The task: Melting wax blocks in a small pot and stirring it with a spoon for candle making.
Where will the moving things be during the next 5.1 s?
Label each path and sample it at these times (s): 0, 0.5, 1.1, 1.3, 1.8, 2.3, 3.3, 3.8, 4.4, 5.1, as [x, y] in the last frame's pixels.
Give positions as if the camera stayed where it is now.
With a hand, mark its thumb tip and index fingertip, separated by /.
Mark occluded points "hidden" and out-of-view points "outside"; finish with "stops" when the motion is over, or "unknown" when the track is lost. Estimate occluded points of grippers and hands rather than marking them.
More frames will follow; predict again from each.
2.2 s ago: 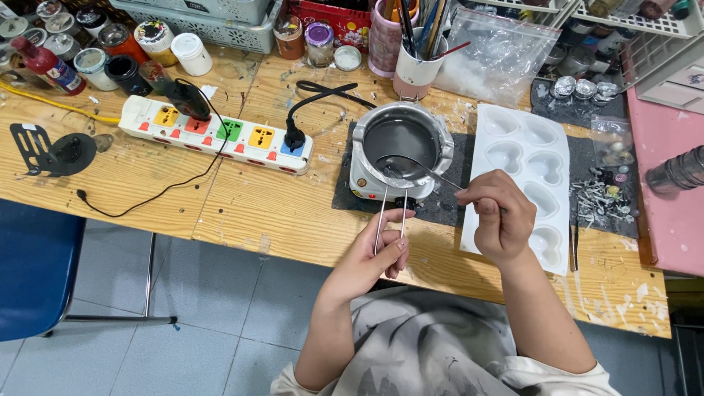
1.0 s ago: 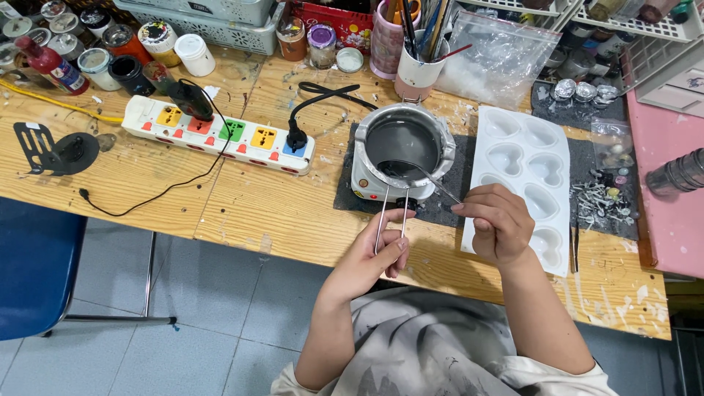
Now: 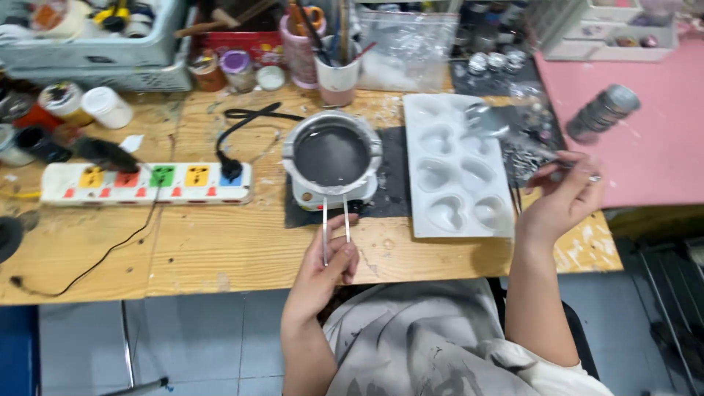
metal spoon: [526, 143] [574, 147] [362, 171] [357, 166] [365, 166] [356, 164] [365, 157] [360, 166] [360, 163] [373, 148]
right hand: [586, 163]/[557, 163] [598, 167]/[583, 165] [382, 172]/[376, 172] [375, 168]/[371, 170] [397, 154]/[380, 162] [376, 153]/[372, 153] [400, 150]/[388, 158] [380, 150]/[376, 163] [410, 131]/[394, 149] [424, 129]/[407, 143]

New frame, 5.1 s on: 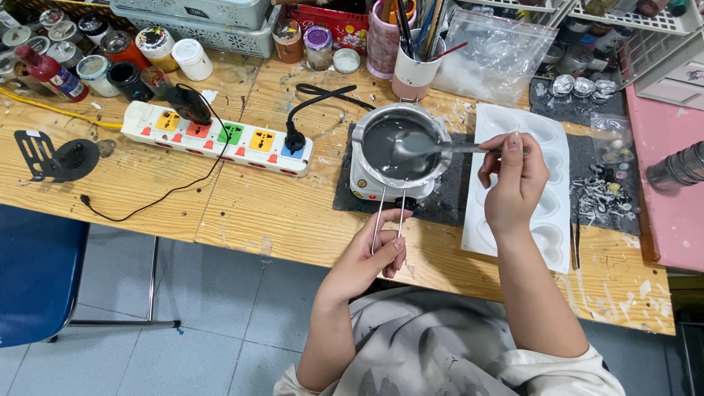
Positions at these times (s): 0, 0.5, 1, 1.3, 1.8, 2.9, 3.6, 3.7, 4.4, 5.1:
metal spoon: [451, 147] [434, 159] [424, 161] [453, 156] [436, 171] [438, 150] [435, 166] [429, 171] [434, 160] [433, 165]
left hand: [401, 243]/[410, 215] [398, 242]/[404, 210] [392, 241]/[397, 208] [387, 238]/[394, 207] [386, 237]/[393, 207] [379, 228]/[392, 207] [376, 228]/[390, 207] [375, 228]/[389, 207] [362, 227]/[377, 207] [360, 226]/[375, 207]
right hand: [512, 139]/[488, 150] [453, 161]/[448, 168] [480, 152]/[458, 159] [489, 151]/[475, 155] [468, 161]/[449, 174] [475, 139]/[454, 147] [476, 161]/[464, 166] [456, 169]/[449, 173] [447, 157]/[442, 160] [458, 150]/[446, 162]

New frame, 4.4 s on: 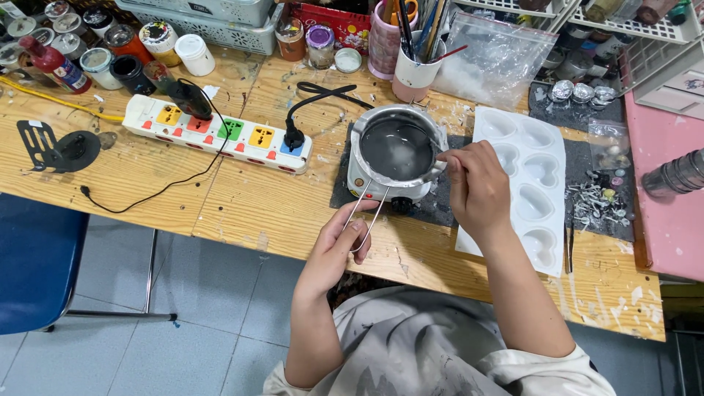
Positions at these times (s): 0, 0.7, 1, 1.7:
right hand: [447, 155]/[442, 158] [458, 149]/[445, 160] [479, 148]/[458, 158] [466, 153]/[455, 162]

